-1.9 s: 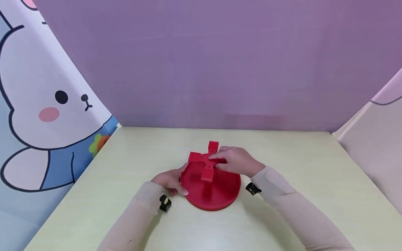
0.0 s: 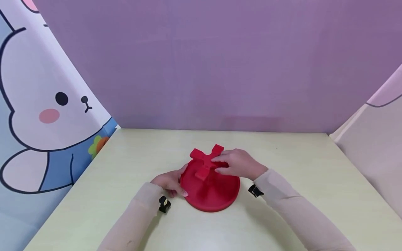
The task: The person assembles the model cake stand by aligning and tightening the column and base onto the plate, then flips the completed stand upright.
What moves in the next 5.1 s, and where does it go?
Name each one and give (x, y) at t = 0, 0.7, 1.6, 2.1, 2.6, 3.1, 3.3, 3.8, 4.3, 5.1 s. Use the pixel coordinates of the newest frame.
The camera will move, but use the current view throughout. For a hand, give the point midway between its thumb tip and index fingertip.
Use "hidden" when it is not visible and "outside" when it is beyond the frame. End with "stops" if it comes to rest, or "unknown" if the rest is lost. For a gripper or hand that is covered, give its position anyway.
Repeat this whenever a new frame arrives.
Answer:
right hand: (213, 168) (216, 160) (221, 168) (220, 168) (223, 157) (222, 163) (222, 166) (223, 157) (219, 159) (219, 168)

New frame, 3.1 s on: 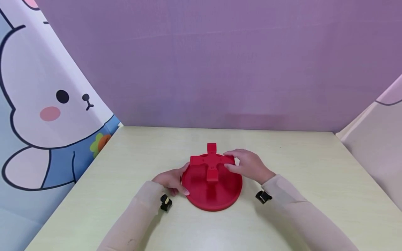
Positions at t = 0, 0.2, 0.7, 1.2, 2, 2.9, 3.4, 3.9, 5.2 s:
right hand: (224, 162) (224, 166) (225, 156) (220, 158) (220, 168) (219, 160) (215, 163) (216, 166) (214, 159)

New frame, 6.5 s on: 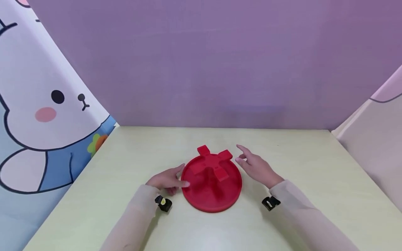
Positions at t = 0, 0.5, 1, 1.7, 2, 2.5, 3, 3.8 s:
red round plate: (212, 184) (212, 184) (212, 184) (212, 184) (211, 184) (213, 183) (217, 175) (211, 168)
red cross-shaped base with column: (212, 161) (212, 161) (212, 161) (212, 160) (212, 161) (213, 152) (216, 143) (210, 135)
left hand: (187, 175) (182, 170) (185, 174) (189, 175) (187, 174) (186, 176) (188, 164) (182, 159)
right hand: (235, 153) (237, 162) (237, 173) (233, 175) (234, 175) (239, 174) (244, 165) (235, 165)

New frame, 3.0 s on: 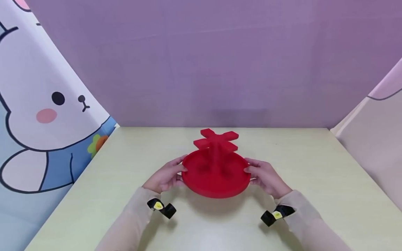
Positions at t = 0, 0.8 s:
red round plate: (216, 174) (210, 167)
red cross-shaped base with column: (215, 142) (209, 134)
right hand: (243, 164) (234, 163)

